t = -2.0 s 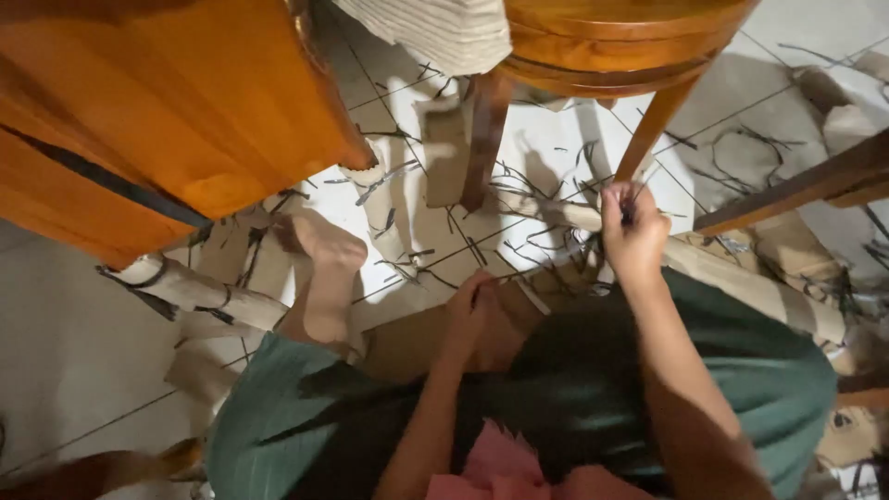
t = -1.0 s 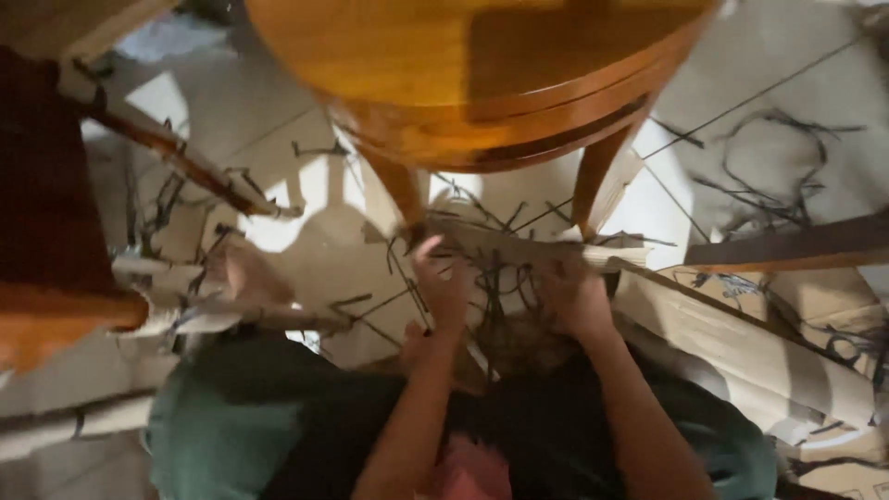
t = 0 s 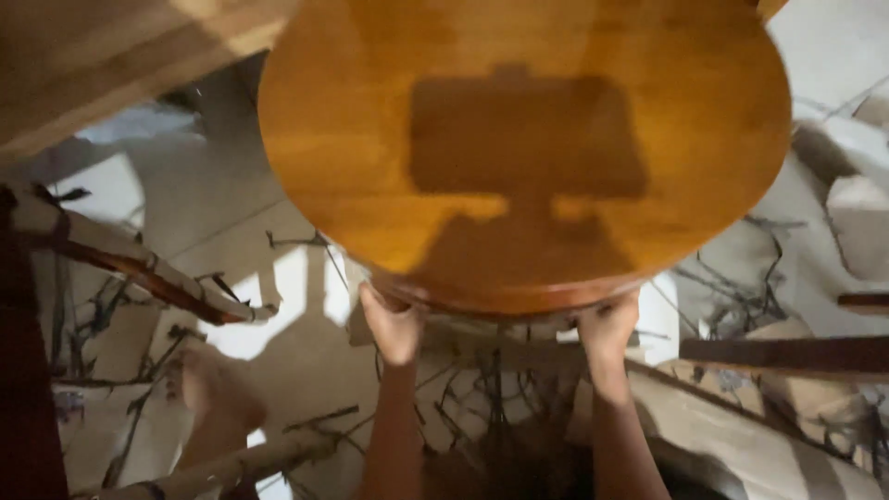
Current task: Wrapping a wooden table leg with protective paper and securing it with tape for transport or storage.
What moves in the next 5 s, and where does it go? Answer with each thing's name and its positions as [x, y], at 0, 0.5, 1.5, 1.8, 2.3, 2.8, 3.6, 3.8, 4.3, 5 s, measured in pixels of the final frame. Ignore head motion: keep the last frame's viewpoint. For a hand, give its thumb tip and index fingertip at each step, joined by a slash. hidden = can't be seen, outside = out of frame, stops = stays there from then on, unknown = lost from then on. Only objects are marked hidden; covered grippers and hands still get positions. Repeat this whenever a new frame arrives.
round wooden table: [521, 139] [543, 191] [559, 353] [557, 352] [554, 409] stops
black plastic tying strip: hidden hidden hidden hidden [488, 498] outside outside outside outside outside
left hand: [397, 287]/[390, 286] [421, 349]/[390, 339] [424, 465]/[382, 436] [424, 471]/[385, 437] outside outside outside outside outside outside
right hand: [578, 296]/[613, 270] [595, 348]/[638, 319] [587, 471]/[609, 456] [500, 443]/[517, 424] outside outside outside outside outside outside

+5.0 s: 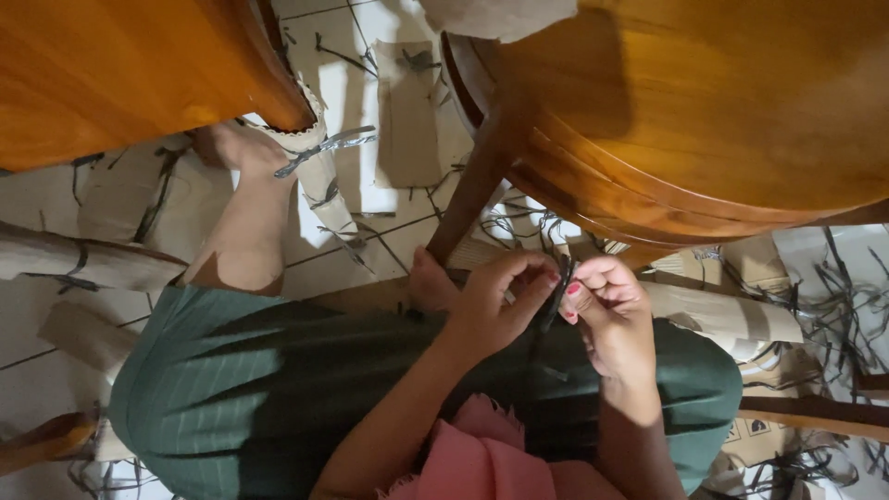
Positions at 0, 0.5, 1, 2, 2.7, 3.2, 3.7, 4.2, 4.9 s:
black plastic tying strip: [558, 289] [569, 283] [566, 276] [561, 279] [564, 282] [573, 264] [573, 264] [567, 269] [571, 279]
left hand: [556, 280]/[559, 266] [556, 280]/[557, 267] [559, 276]/[555, 264] [563, 274]/[562, 238] [557, 278]/[558, 240] [556, 275]/[572, 267] [570, 284]/[568, 243] [559, 273]/[564, 252] [560, 278]/[574, 258]
right hand: [571, 281]/[581, 273] [569, 283]/[570, 276] [576, 279]/[587, 264] [570, 277]/[583, 258] [576, 278]/[589, 256] [574, 280]/[597, 262] [575, 277]/[600, 261] [575, 280]/[598, 257] [574, 286]/[595, 265]

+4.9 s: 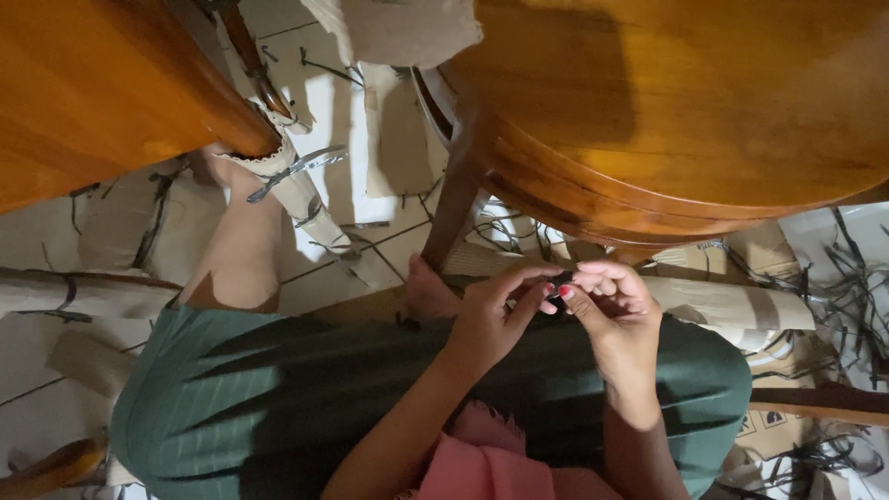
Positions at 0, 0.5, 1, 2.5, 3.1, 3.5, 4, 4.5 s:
right hand: [564, 290]/[584, 268] [565, 290]/[579, 270] [564, 288]/[580, 270] [557, 284]/[572, 271] [589, 281]/[586, 279] [569, 292]/[579, 288] [578, 289]/[574, 291] [569, 291]/[568, 300]

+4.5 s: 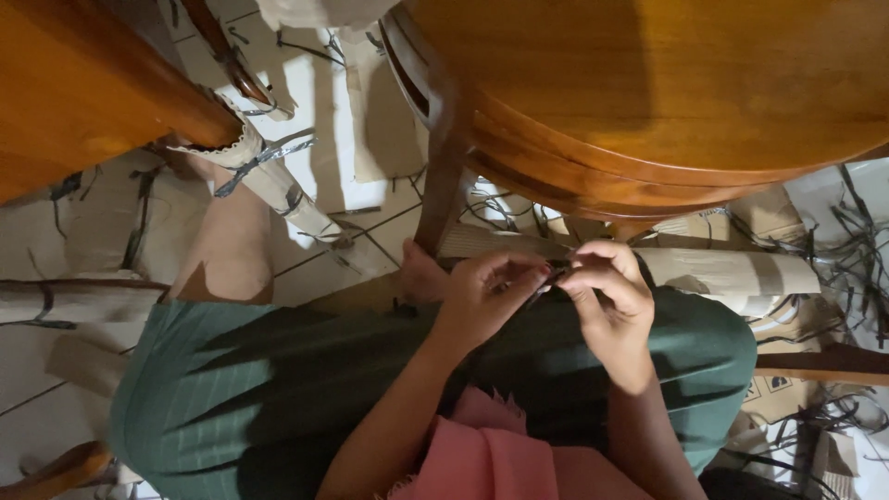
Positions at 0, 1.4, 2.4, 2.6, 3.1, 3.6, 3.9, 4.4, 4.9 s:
black plastic tying strip: [553, 276] [551, 270] [546, 280] [546, 279] [549, 277] [548, 268] [530, 277] [510, 276] [561, 262]
left hand: [545, 275]/[548, 261] [551, 281]/[547, 247] [551, 271]/[544, 253] [539, 267]/[540, 257] [538, 263]/[538, 248] [547, 268]/[540, 259] [519, 249]/[526, 253] [480, 229]/[491, 232] [551, 293]/[540, 262]
right hand: [564, 272]/[563, 282] [562, 268]/[559, 270] [558, 272]/[558, 269] [563, 267]/[564, 263] [564, 265]/[566, 262] [555, 268]/[561, 263] [567, 271]/[572, 281] [531, 296]/[533, 279] [587, 253]/[584, 262]

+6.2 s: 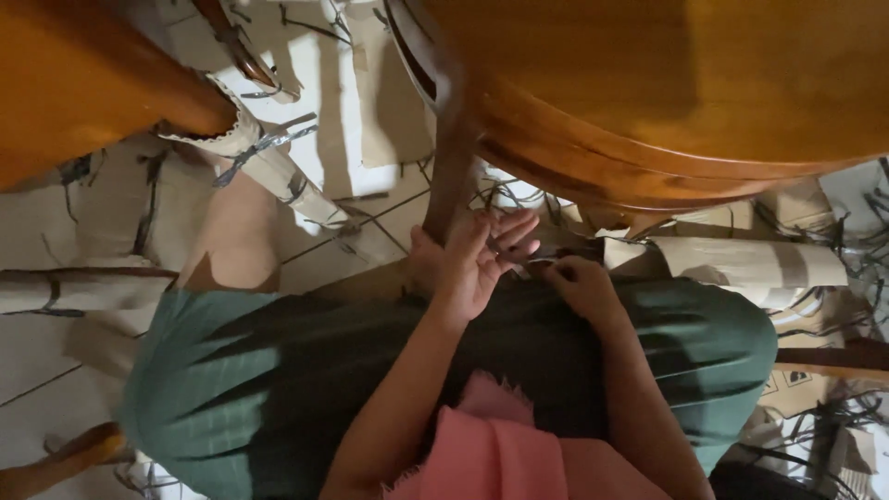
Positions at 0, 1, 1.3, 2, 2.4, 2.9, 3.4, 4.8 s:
black plastic tying strip: [528, 260] [563, 255] [559, 259] [558, 262] [558, 263] [559, 259] stops
left hand: [484, 219]/[500, 227] [563, 263]/[560, 237] [549, 257]/[549, 246] [546, 254]/[549, 251] [548, 255]/[553, 253] [552, 258]/[556, 254] [547, 259]/[554, 257] [508, 284]/[506, 279]
right hand: [545, 271]/[550, 267] [543, 260]/[548, 276] [532, 270]/[537, 280] [568, 252]/[564, 257] [573, 251]/[564, 255] [567, 250]/[563, 254] [572, 249]/[566, 259] [552, 242]/[547, 236]

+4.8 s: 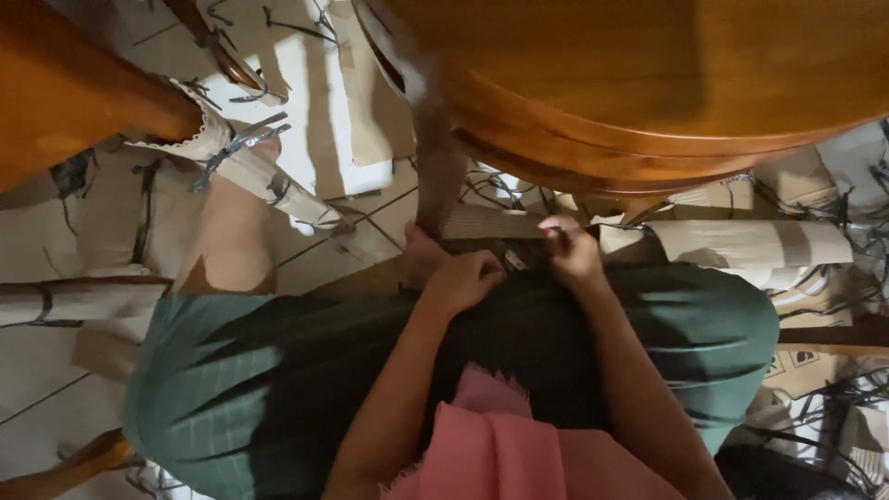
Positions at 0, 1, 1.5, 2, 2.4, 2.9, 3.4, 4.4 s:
black plastic tying strip: [558, 243] [590, 242] [523, 237] [569, 238] hidden hidden hidden [652, 248]
corrugated cardboard strip: [507, 224] [517, 227] [461, 220] [520, 255] [536, 231] [526, 228] [526, 228] [582, 228]
left hand: [504, 274]/[502, 269] [509, 260]/[492, 232] [453, 217]/[449, 215] [498, 237]/[501, 238] [504, 258]/[530, 238] [594, 248]/[607, 214] [576, 238]/[577, 236] [589, 236]/[559, 245]
right hand: [548, 230]/[543, 224] [559, 237]/[567, 249] [481, 224]/[490, 238] [556, 217]/[546, 213] [573, 274]/[575, 276] [597, 292]/[599, 297] [632, 261]/[636, 259] [596, 240]/[616, 214]

